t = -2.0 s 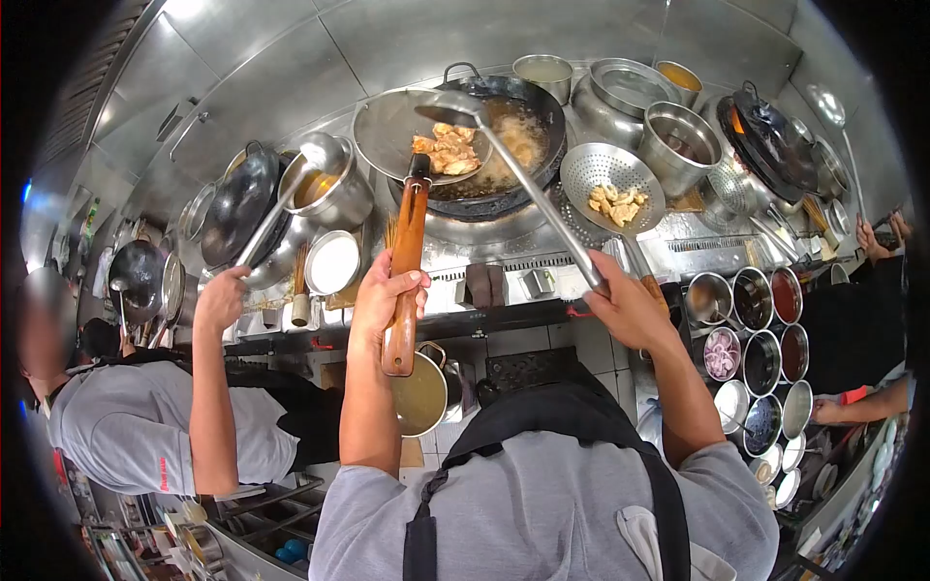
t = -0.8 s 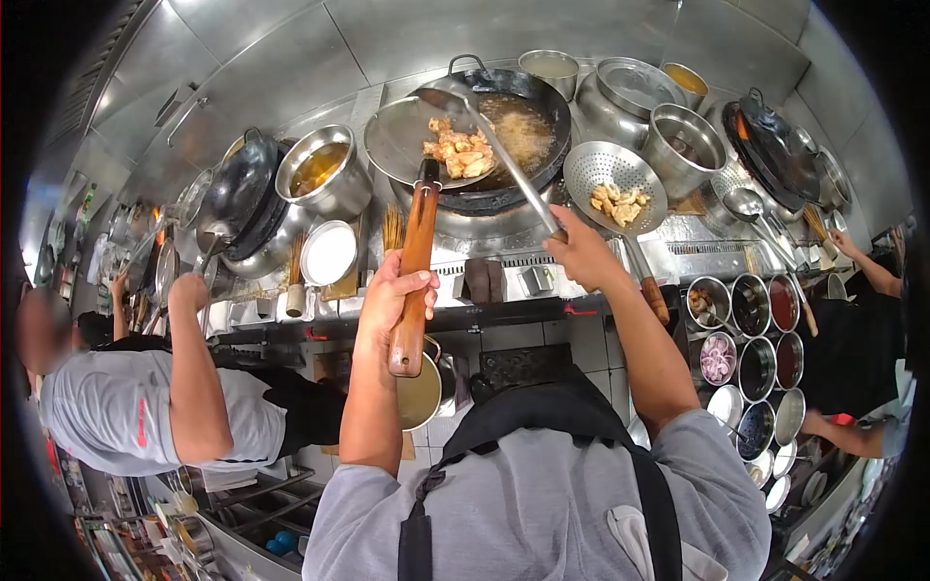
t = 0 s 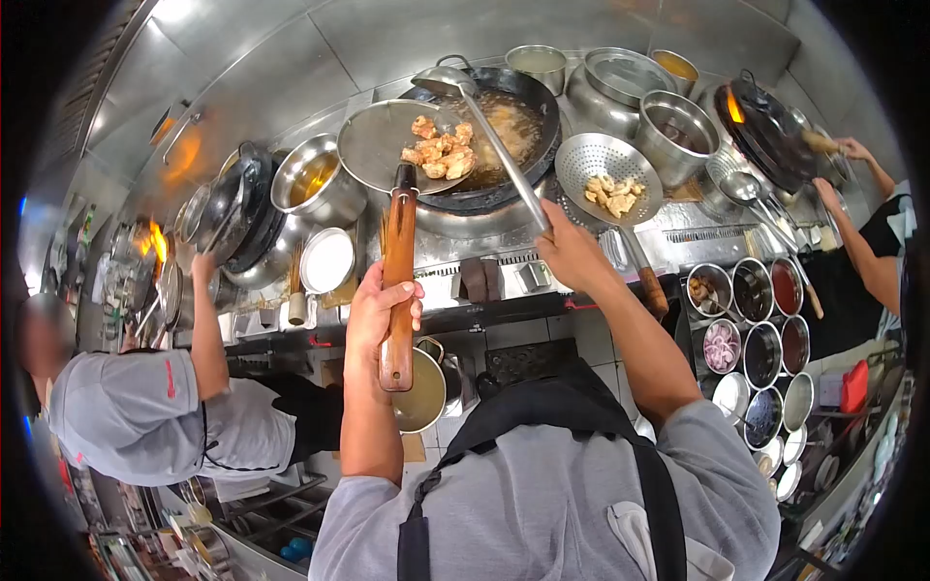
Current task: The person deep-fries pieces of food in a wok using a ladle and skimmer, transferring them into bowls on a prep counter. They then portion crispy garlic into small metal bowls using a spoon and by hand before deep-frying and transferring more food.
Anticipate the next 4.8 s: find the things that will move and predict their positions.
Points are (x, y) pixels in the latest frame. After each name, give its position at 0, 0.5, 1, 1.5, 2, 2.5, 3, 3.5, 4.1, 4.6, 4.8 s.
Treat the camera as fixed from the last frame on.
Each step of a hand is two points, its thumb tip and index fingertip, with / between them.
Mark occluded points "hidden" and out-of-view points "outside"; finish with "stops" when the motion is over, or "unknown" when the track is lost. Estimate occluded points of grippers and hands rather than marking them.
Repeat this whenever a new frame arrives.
mesh skimmer with wooden handle: (405, 174) (409, 178) (389, 159) (391, 129) (382, 123) (466, 143) (456, 100) (353, 109) (427, 131) (439, 93) (402, 108)
long steel ladle: (497, 145) (473, 154) (554, 147) (676, 221) (641, 235) (643, 244) stops
golden-brown fried meat pieces: (440, 148) (444, 154) (426, 147) (446, 143) (482, 140) (507, 126) (504, 121) (477, 131) (483, 127) (510, 126) (502, 128)
left hand: (411, 283)/(405, 262) (417, 286)/(409, 264) (391, 271)/(384, 244) (395, 252)/(387, 220) (387, 240)/(380, 218) (459, 228)/(450, 214) (462, 238)/(448, 204) (357, 224)/(350, 194) (429, 220)/(425, 197) (451, 220)/(439, 189) (422, 216)/(409, 189)
right hand: (543, 240)/(545, 203) (513, 234)/(518, 198) (588, 258)/(597, 221) (684, 316)/(695, 285) (660, 321)/(666, 304) (647, 381)/(639, 388) (620, 414)/(627, 410) (607, 411)/(606, 411) (617, 452)/(621, 451) (624, 397)/(626, 403) (627, 395)/(627, 403)

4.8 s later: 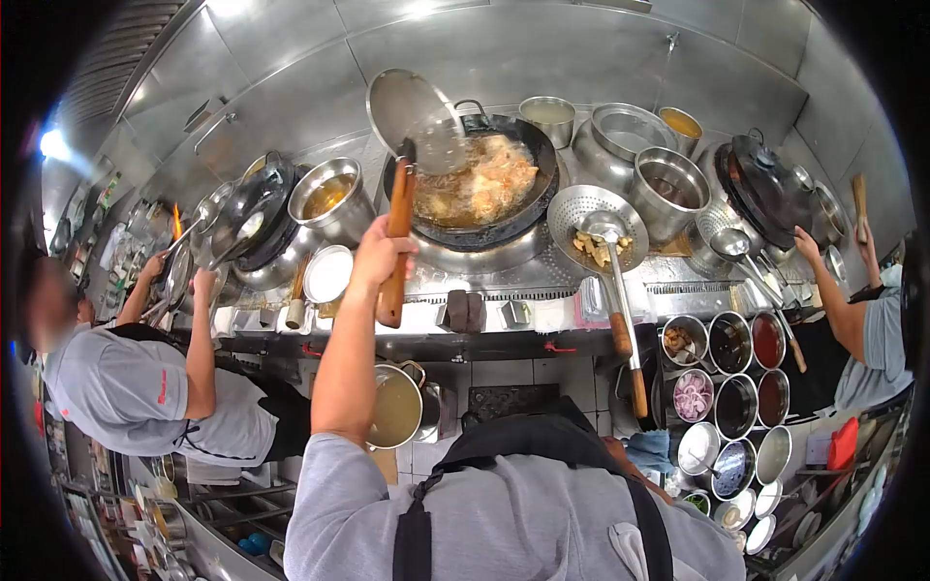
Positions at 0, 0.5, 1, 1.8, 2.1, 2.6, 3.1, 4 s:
mesh skimmer with wooden handle: (408, 147) (409, 158) (447, 150) (392, 163) (440, 165) (433, 136) (459, 165) (499, 162)
golden-brown fried meat pieces: (497, 174) (497, 174) (501, 168) (482, 179) (490, 178) (490, 173) (476, 177) (476, 177)
left hand: (413, 242)/(406, 218) (402, 248)/(400, 224) (441, 237)/(438, 215) (388, 259)/(385, 231) (431, 239)/(431, 222) (429, 227)/(426, 204) (421, 278)/(423, 246) (487, 244)/(481, 228)
right hand: (596, 437)/(595, 445) (594, 469)/(591, 473) (589, 475)/(590, 480) (604, 447)/(601, 452) (600, 465)/(596, 472) (599, 452)/(596, 459) (596, 456)/(595, 460) (606, 460)/(603, 462)

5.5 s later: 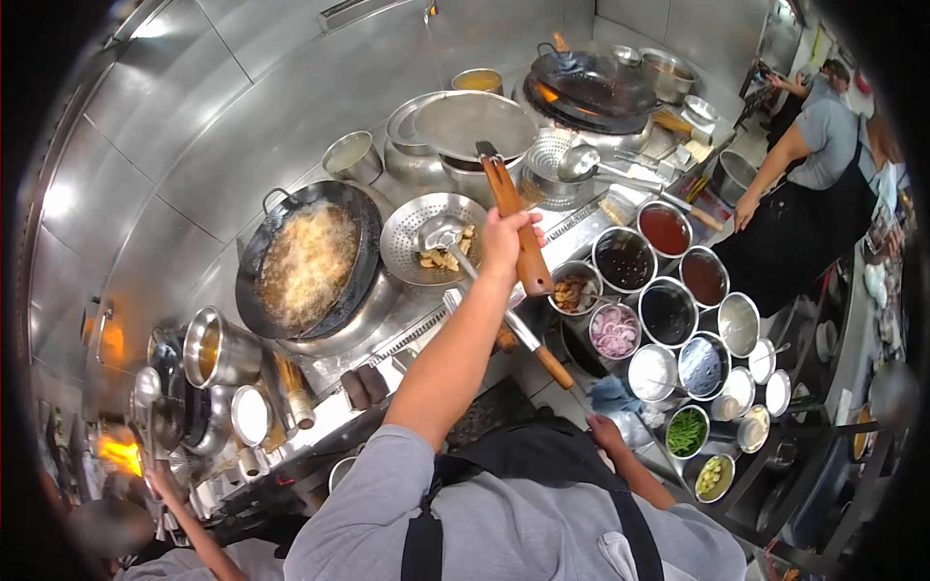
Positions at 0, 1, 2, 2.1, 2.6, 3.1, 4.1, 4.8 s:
long steel ladle: (482, 283) (524, 196) (517, 286) (508, 276) (377, 435) outside outside outside
perforated steel strainer: (437, 244) (412, 237) (425, 244) (432, 249) (427, 261) stops
pale yellow food pieces: (445, 253) (410, 241) (445, 201) (433, 199) (274, 431) outside outside outside
left hand: (524, 212)/(518, 207) (439, 357)/(431, 335) (467, 302)/(467, 305) (482, 296)/(485, 305) (475, 493)/(457, 484) outside outside outside
right hand: (587, 419)/(587, 423) (550, 333)/(555, 300) (547, 377)/(524, 356) (551, 380)/(528, 357) (487, 489)/(456, 480) outside outside outside

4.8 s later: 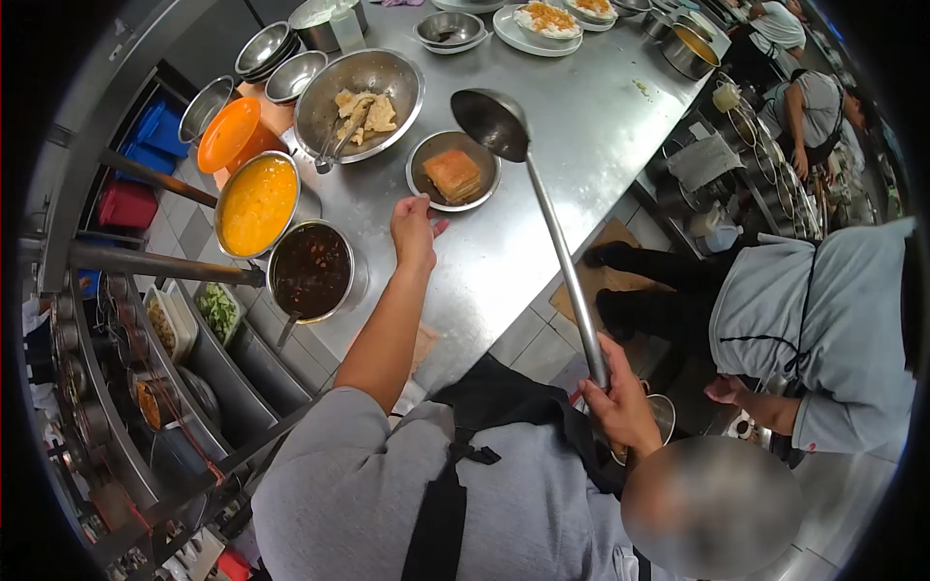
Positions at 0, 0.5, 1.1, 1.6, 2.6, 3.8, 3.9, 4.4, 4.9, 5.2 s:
long steel ladle: (555, 232) (553, 274) (608, 343) (643, 505) outside outside outside outside outside outside
small shallow steel bowl: (452, 171) (484, 162) (440, 151) (440, 151) hidden hidden hidden hidden hidden hidden
orange-brown square food block: (453, 173) (499, 165) (599, 223) (695, 410) (702, 577) (690, 574) stops
left hand: (425, 195)/(425, 199) (482, 146)/(469, 147) (575, 239)/(608, 192) (675, 399)/(718, 401) (533, 426)/(534, 417) (584, 441)/(583, 434) (585, 465)/(584, 461) outside outside outside
right hand: (582, 385)/(596, 335) (560, 388)/(563, 347) (608, 461)/(609, 423) (591, 554)/(598, 526) outside outside outside outside outside (452, 497)/(452, 502)

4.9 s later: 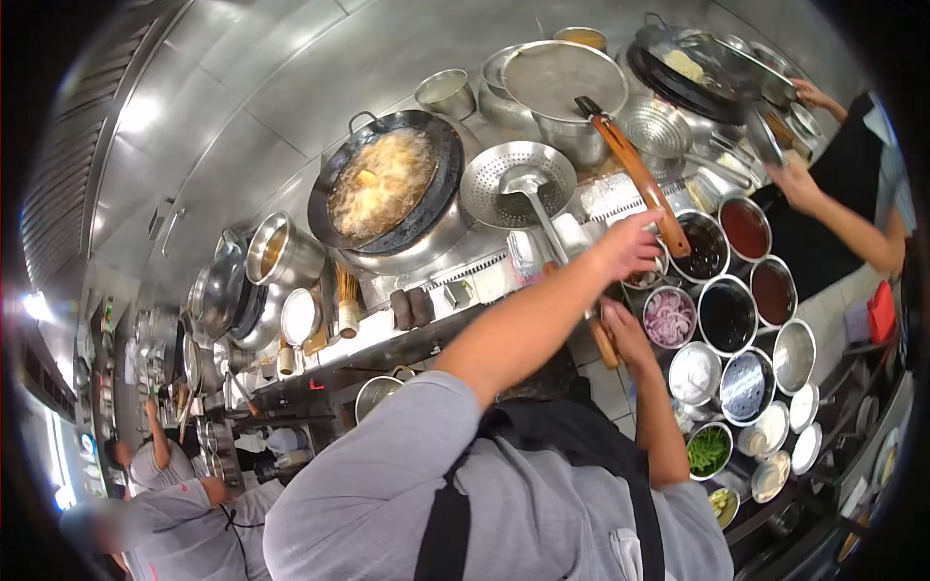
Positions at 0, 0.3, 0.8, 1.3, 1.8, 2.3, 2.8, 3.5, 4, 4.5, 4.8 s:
mesh skimmer with wooden handle: (584, 103) (586, 110) (398, 99) (334, 178) (355, 198) (349, 206) stops
long steel ladle: (551, 235) (551, 238) (551, 238) (551, 238) (551, 238) (551, 238) (551, 238) (551, 238) (551, 238) (553, 243) (558, 209)
left hand: (660, 209)/(660, 226) (639, 177)/(653, 180) (359, 245)/(356, 217) (295, 280)/(298, 264) (320, 301)/(315, 278) (407, 356)/(403, 348) (578, 387)/(585, 373) (548, 393)/(548, 370) (482, 467)/(488, 469) (477, 490)/(478, 482) (467, 461)/(468, 458)
right hand: (605, 309)/(602, 299) (609, 431)/(615, 419) (600, 400)/(601, 400) (603, 433)/(605, 430) (564, 388)/(567, 392) (616, 412)/(622, 410) (618, 376)/(609, 382) (635, 380)/(629, 388) (588, 406)/(595, 407) (586, 336)/(593, 307) (597, 299)/(600, 275)

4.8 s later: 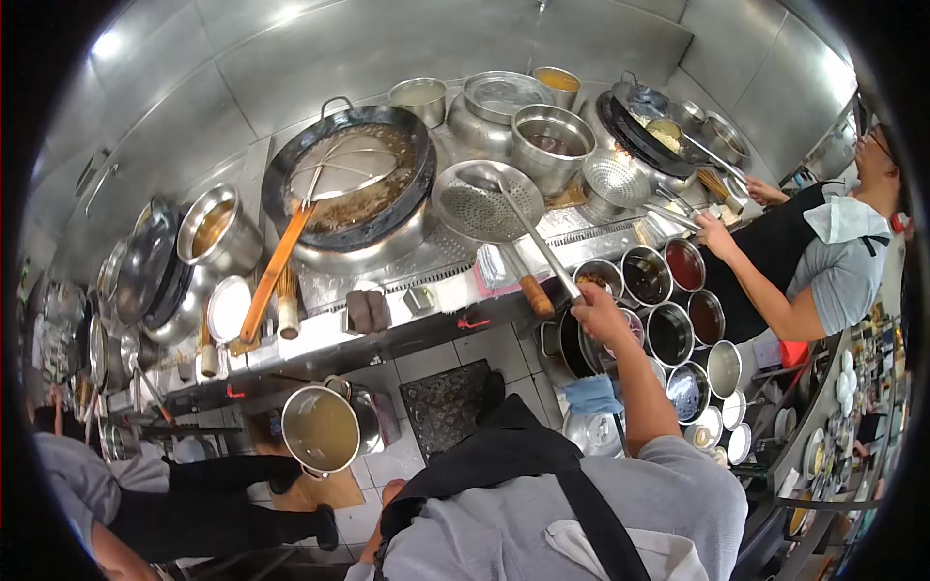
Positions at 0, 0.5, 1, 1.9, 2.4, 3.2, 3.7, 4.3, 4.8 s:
long steel ladle: (530, 229) (531, 100) (524, 110) (520, 111) (521, 108) (523, 113) (515, 124) (532, 184) (546, 181)
left hand: (414, 478)/(414, 475) (410, 442)/(408, 441) (407, 454)/(402, 453) (409, 448)/(411, 450) (408, 437)/(409, 438) (414, 434)/(413, 433) (409, 448)/(406, 445) (228, 338)/(227, 330) (276, 283)/(269, 254)
right hand: (573, 312)/(573, 292) (516, 117)/(520, 122) (530, 118)/(529, 124) (527, 129)/(530, 134) (522, 115)/(528, 117) (545, 142)/(542, 142) (535, 162)/(531, 160) (529, 254)/(527, 249) (555, 260)/(552, 254)

